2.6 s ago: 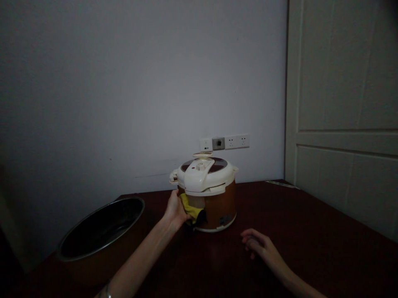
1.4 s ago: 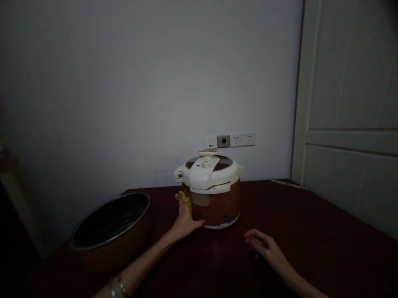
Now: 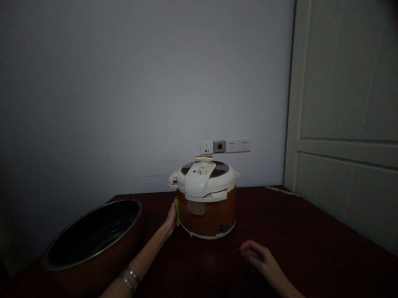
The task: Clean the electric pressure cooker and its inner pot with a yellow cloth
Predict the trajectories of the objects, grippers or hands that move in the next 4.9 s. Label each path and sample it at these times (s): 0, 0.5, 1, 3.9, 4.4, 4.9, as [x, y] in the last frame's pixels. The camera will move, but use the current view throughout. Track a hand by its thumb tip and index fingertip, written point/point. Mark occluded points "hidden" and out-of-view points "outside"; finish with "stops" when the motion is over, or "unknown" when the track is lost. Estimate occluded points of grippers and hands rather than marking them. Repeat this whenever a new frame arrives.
yellow cloth with black trim: [177, 212] [181, 219] [241, 288] hidden hidden hidden
brown and white electric pressure cooker: [206, 206] [206, 206] [206, 206] [197, 202] stops
white hinged pressure cooker lid: [205, 174] [205, 174] [205, 174] [197, 172] [196, 173] [197, 178]
left hand: [178, 199]/[184, 201] [179, 207]/[178, 209] [237, 263]/[239, 265] unknown
right hand: [247, 259]/[241, 254] [246, 254]/[240, 249] [240, 265]/[232, 249] [217, 196]/[214, 200] [206, 164]/[205, 160] [192, 166]/[192, 161]

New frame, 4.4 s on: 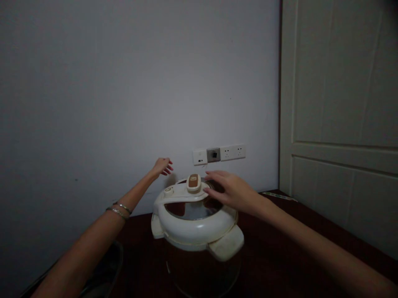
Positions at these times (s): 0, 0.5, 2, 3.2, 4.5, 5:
white hinged pressure cooker lid: [195, 207] [196, 208] [187, 165] [175, 155] stops
left hand: [172, 161]/[174, 165] [167, 156]/[171, 158] [180, 171]/[183, 155] [162, 132]/[163, 140] [150, 136]/[155, 140] [152, 138]/[157, 140]
right hand: [207, 193]/[204, 185] [189, 192]/[187, 183] [182, 145]/[181, 157] [195, 144]/[191, 141] unknown

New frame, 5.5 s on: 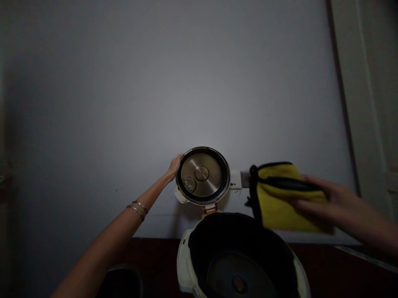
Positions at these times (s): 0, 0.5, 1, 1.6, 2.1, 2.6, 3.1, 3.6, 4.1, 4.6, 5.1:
yellow cloth with black trim: [286, 199] [195, 171] [196, 169] [208, 164] [210, 188] [208, 174] [206, 161] [193, 173] [210, 170] [202, 182] [207, 172]
right hand: [278, 192]/[274, 180] [196, 180]/[189, 174] [198, 175]/[190, 170] [212, 170]/[203, 165] [216, 195]/[204, 195] unknown

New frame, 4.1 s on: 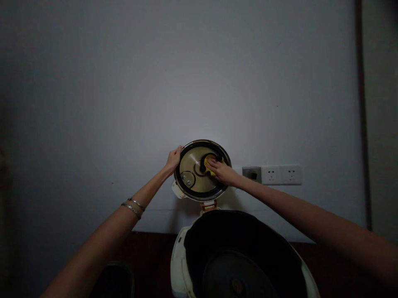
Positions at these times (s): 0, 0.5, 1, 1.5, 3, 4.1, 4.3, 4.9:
yellow cloth with black trim: [210, 165] [202, 177] [206, 166] [193, 158] [209, 158] [191, 178] [190, 182] [195, 182]
right hand: [215, 175]/[205, 166] [207, 186]/[195, 180] [207, 177]/[201, 166] [198, 170]/[187, 163] [210, 169]/[207, 156] [194, 188]/[189, 179] [192, 193]/[185, 187] [201, 190]/[194, 189]

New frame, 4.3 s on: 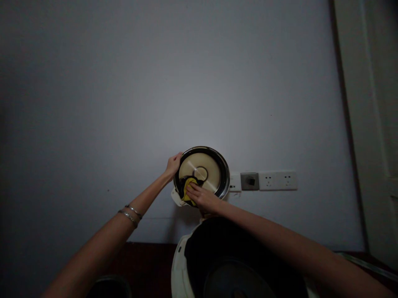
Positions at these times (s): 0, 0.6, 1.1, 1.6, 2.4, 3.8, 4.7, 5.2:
yellow cloth with black trim: [190, 189] [194, 188] [185, 181] [192, 183] [194, 161] [206, 194] [216, 198] [222, 187]
right hand: [192, 200]/[185, 194] [200, 196]/[194, 195] [194, 190]/[181, 184] [201, 196]/[187, 190] [197, 170]/[189, 168] [213, 198]/[205, 195] [221, 200]/[215, 205] unknown

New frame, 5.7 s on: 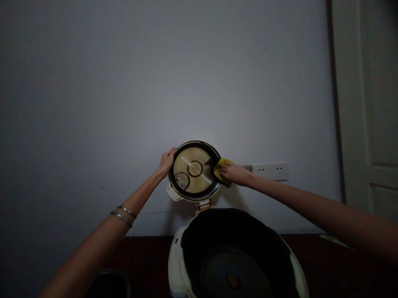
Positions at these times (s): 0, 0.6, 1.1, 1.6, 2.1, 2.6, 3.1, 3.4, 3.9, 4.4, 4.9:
yellow cloth with black trim: [223, 171] [194, 210] [253, 210] [237, 204] [223, 200] [198, 160] [181, 157] [200, 151] [211, 186] [191, 128] [165, 164]
right hand: [224, 176]/[220, 179] [205, 205]/[193, 211] [236, 206]/[239, 209] unknown

